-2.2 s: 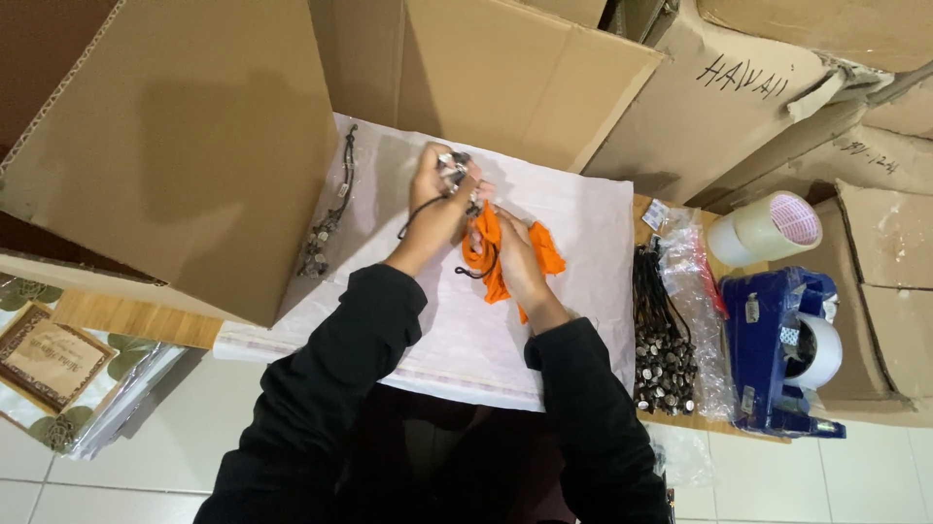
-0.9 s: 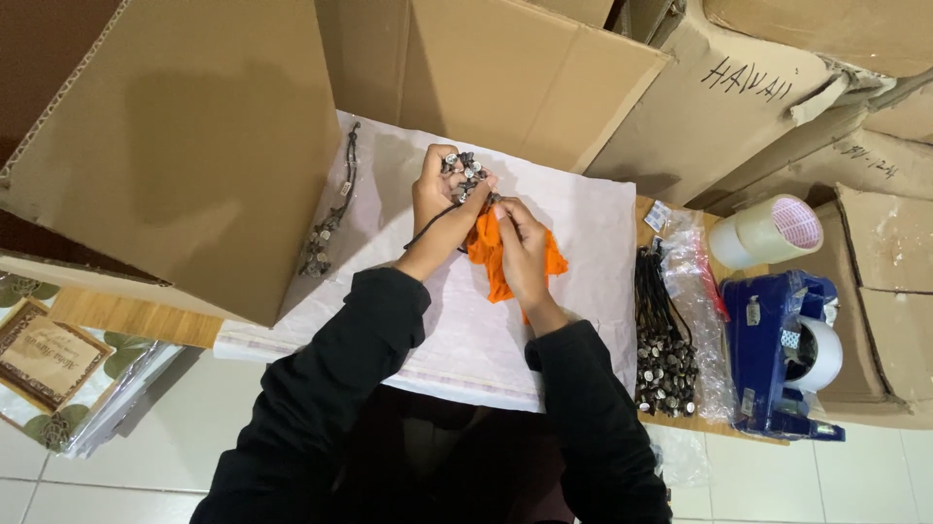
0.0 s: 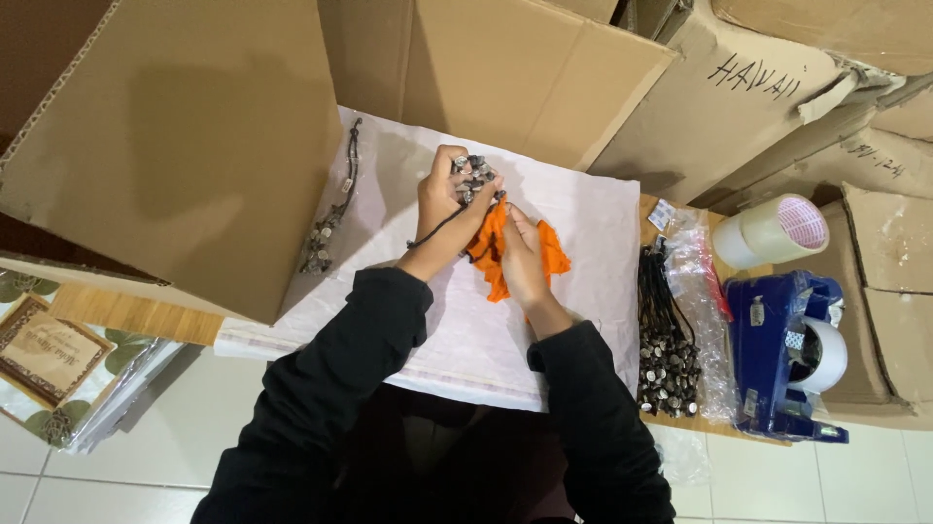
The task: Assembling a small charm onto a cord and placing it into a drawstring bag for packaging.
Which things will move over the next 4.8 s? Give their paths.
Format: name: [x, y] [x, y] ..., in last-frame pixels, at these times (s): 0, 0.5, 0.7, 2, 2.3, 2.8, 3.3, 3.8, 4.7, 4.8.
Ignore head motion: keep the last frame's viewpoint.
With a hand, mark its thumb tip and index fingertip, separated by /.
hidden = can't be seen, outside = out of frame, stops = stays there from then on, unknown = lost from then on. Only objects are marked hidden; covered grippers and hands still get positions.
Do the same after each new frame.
black cord necklace with silvery charms: [471, 178] [440, 158] [455, 165] [385, 136] [372, 129] [366, 128] [366, 127] [374, 132] [485, 207] [484, 207]
orange cloth: [500, 249] [499, 251] [499, 253] [503, 259] [503, 258] [508, 256] [508, 250] [509, 244] [521, 245] [529, 245]
left hand: [495, 179]/[466, 166] [463, 148]/[434, 145] [484, 164]/[453, 147] [412, 118]/[376, 124] [401, 109]/[360, 111] [398, 107]/[359, 111] [395, 108]/[358, 112] [402, 116]/[364, 114] [516, 212]/[512, 221] [510, 211]/[512, 216]
right hand: [502, 211]/[479, 216] [496, 214]/[482, 230] [494, 217]/[476, 222] [497, 206]/[496, 240] [496, 230]/[482, 218] [503, 215]/[500, 208] [514, 206]/[504, 201] [530, 199]/[521, 189] [542, 193]/[541, 182] [561, 188]/[563, 185]

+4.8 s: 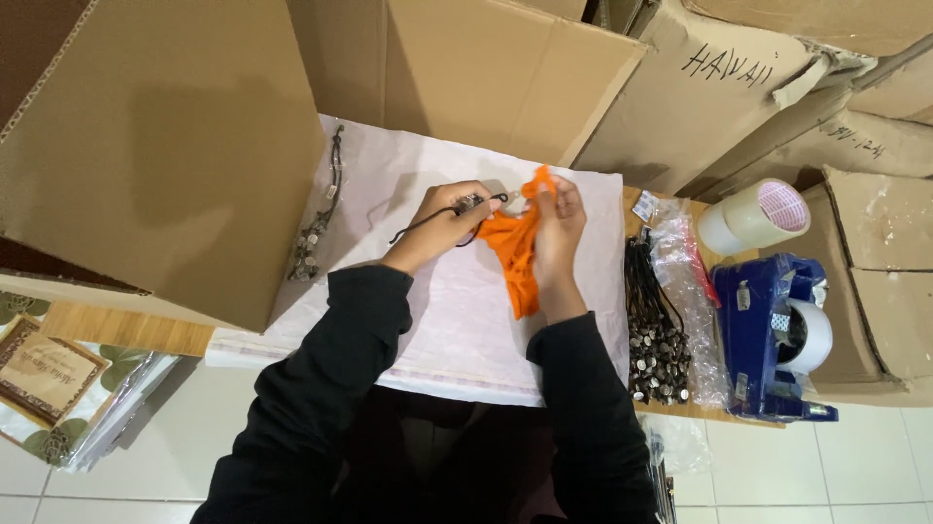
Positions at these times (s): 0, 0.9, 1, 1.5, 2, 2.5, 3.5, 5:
right hand: [543, 183]/[545, 180] [514, 184]/[503, 184] [517, 181]/[506, 181] [520, 181]/[511, 164] [508, 188]/[503, 180] [518, 188]/[510, 177] [542, 190]/[536, 183] [508, 194]/[508, 183]

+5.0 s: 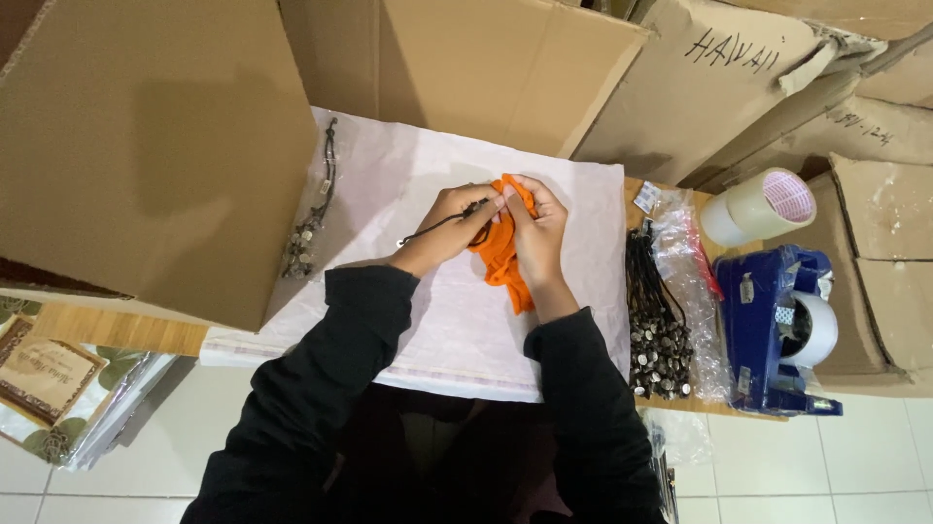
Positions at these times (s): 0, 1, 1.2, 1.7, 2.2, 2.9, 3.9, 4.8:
black cord necklace with silvery charms: [469, 210] [465, 200] [456, 195] [448, 191] [427, 183] [458, 197] [435, 187] [412, 185]
orange cloth: [499, 243] [509, 236] [495, 251] [477, 239] [475, 236] [498, 230] [482, 245] [482, 237]
left hand: [498, 200]/[502, 218] [493, 186]/[505, 192] [481, 173]/[495, 168] [477, 174]/[488, 172] [443, 152]/[458, 147] [497, 185]/[494, 165] [459, 169]/[463, 172] [412, 138]/[419, 149]
right hand: [507, 186]/[507, 175] [541, 181]/[543, 168] [488, 189]/[488, 179] [486, 194]/[493, 178] [483, 202]/[484, 194] [523, 192]/[511, 163] [475, 197]/[460, 204] [443, 220]/[442, 220]

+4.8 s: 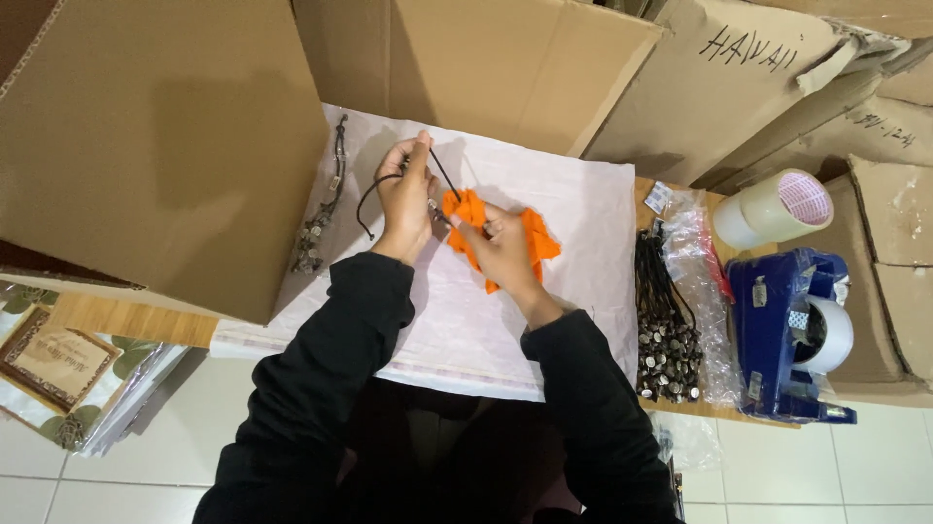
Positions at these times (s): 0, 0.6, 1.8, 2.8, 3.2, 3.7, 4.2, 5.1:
black cord necklace with silvery charms: [423, 182] [439, 183] [474, 204] [473, 196] [461, 196] [463, 208] [499, 203] [507, 205]
orange cloth: [491, 233] [517, 221] [506, 228] [524, 235] stops
left hand: [423, 134]/[430, 146] [444, 141]/[448, 149] [476, 161]/[495, 174] [486, 175]/[487, 162] [468, 170]/[476, 175] [484, 197]/[481, 195] [501, 181]/[515, 191] [505, 197]/[522, 193]
right hand: [452, 217]/[452, 218] [576, 172]/[525, 174] [503, 184]/[500, 198] [563, 173]/[564, 168] [480, 216]/[475, 209] [446, 243]/[444, 238] [517, 196]/[509, 207] [519, 192]/[523, 175]

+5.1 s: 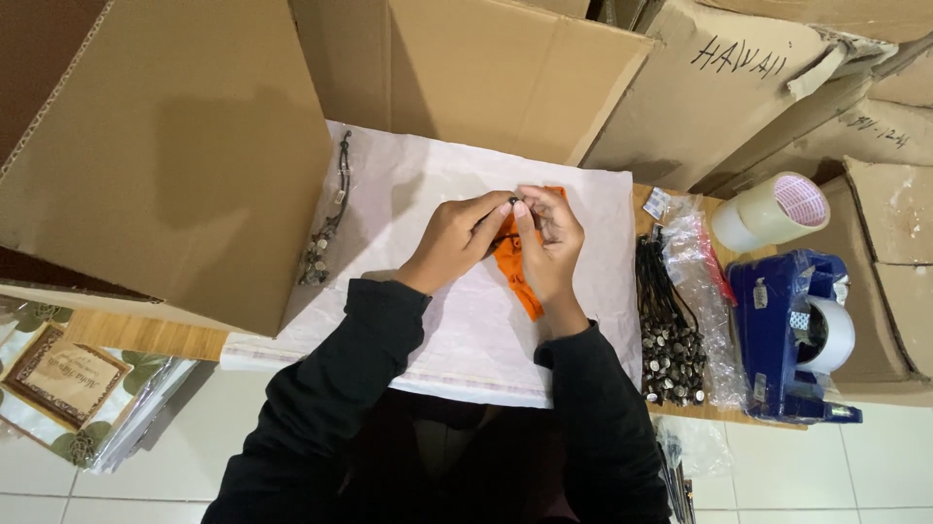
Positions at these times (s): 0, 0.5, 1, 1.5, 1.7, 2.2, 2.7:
black cord necklace with silvery charms: [506, 215] [504, 216] [500, 214] [495, 215] [497, 217] [498, 215] [483, 219]
left hand: [503, 208]/[520, 204] [503, 206]/[517, 203] [501, 203]/[512, 198] [505, 203]/[510, 202] [509, 204]/[513, 199] [510, 203]/[516, 198] [506, 201]/[506, 190]
right hand: [517, 203]/[521, 187] [519, 200]/[513, 192] [522, 200]/[515, 199] [519, 207]/[510, 205] [518, 206]/[507, 201] stops

